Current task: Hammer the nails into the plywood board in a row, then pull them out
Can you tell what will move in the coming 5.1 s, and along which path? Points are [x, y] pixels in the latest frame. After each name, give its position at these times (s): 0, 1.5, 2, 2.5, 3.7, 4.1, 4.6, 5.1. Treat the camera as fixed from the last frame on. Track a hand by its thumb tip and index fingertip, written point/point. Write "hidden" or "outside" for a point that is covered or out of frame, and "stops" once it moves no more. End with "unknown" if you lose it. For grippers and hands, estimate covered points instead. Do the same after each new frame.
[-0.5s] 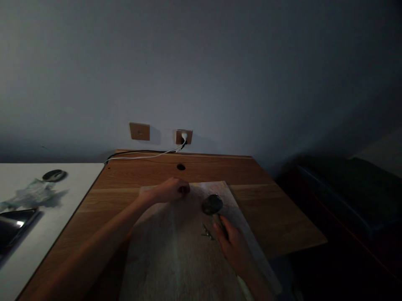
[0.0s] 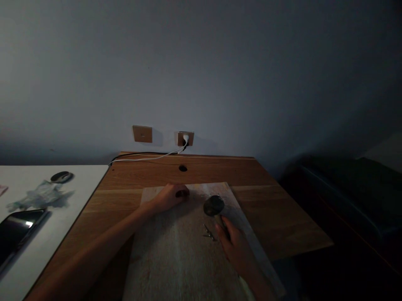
black rubber mallet with pale handle: [228, 239] [212, 231] [213, 231] [235, 237] [237, 240] stops
small metal nail: hidden hidden hidden hidden [197, 206] [182, 192] [181, 194] [181, 195]
left hand: [185, 198]/[188, 196] [181, 199]/[184, 199] [181, 200]/[185, 199] [182, 200]/[187, 194] [192, 210]/[200, 213] [175, 193]/[183, 194] [175, 197]/[181, 200] [177, 200]/[180, 201]
right hand: [216, 223]/[214, 219] [197, 211]/[195, 210] [198, 211]/[195, 210] [220, 223]/[218, 220] stops

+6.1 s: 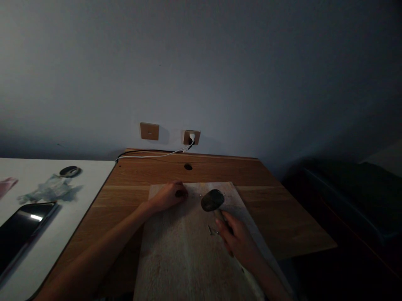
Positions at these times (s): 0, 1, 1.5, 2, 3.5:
black rubber mallet with pale handle: [229, 236] [211, 229] [212, 231] [239, 236] [240, 239]
right hand: [216, 219]/[212, 221] [197, 211]/[194, 208] [197, 212]/[195, 207] [224, 221]/[221, 218] [226, 223]/[222, 222]

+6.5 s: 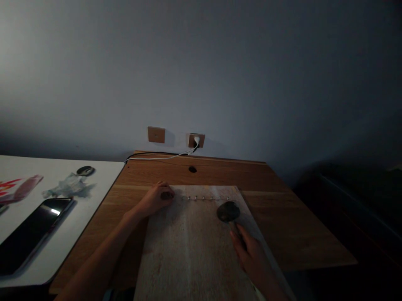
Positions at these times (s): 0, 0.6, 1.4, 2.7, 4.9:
black rubber mallet with pale handle: hidden [219, 237] [199, 230] hidden [213, 250]
plywood board: [202, 242] [202, 242] [202, 242] [202, 242] [275, 225]
small metal nail: [174, 196] [175, 198] [174, 198] [175, 197] [248, 190]
left hand: [173, 199]/[174, 198] [171, 201]/[174, 198] [172, 201]/[174, 200] [171, 202]/[175, 194] [258, 262]/[256, 247]

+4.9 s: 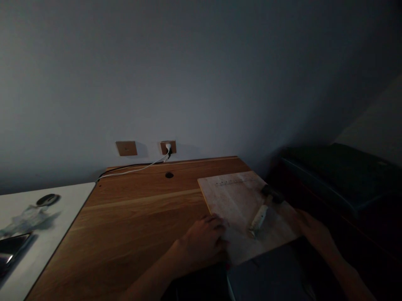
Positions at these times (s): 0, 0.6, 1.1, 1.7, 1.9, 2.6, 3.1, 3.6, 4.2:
plywood board: [246, 211] [177, 242] stops
small metal nail: [217, 185] [217, 185] [146, 205] hidden hidden hidden hidden hidden hidden
left hand: [229, 247]/[228, 234] [123, 262]/[118, 275] [143, 209]/[149, 205] [146, 205]/[151, 205] [149, 206]/[156, 205] [149, 198]/[149, 198] [156, 208]/[159, 202] [159, 203]/[158, 207] [141, 190]/[140, 194]
right hand: [294, 213]/[292, 212] [246, 251]/[241, 244] [199, 193]/[200, 195] [191, 196]/[190, 198] [187, 198]/[188, 201] [179, 199]/[178, 203] [178, 198]/[174, 202] [172, 200]/[170, 207] [164, 201]/[161, 207]

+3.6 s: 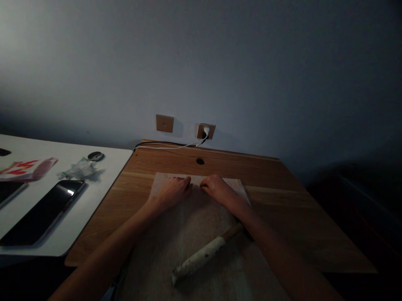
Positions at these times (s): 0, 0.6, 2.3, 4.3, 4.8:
plywood board: [202, 232] [202, 232] [202, 232] [154, 217] [141, 215]
left hand: [190, 186]/[187, 189] [176, 168]/[175, 172] [180, 174]/[180, 176] [93, 239]/[98, 229] [81, 229]/[81, 223]
right hand: [203, 187]/[200, 193] [195, 186]/[191, 191] [175, 177]/[171, 178] [209, 238]/[205, 226] [198, 237]/[194, 225]

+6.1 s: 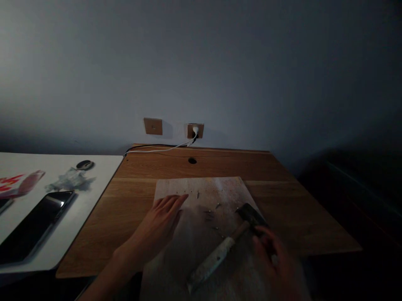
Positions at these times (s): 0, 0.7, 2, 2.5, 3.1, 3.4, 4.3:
black rubber mallet with pale handle: [228, 242] [293, 244] [296, 229] [289, 226] [279, 215] [274, 208] [272, 206]
left hand: [179, 212]/[188, 197] [194, 213]/[205, 209] [227, 189]/[231, 189] [226, 189]/[231, 189] [226, 190]/[233, 184] stops
right hand: [256, 240]/[251, 232] [259, 242]/[255, 235] [256, 232]/[256, 211] [254, 232]/[256, 212] unknown

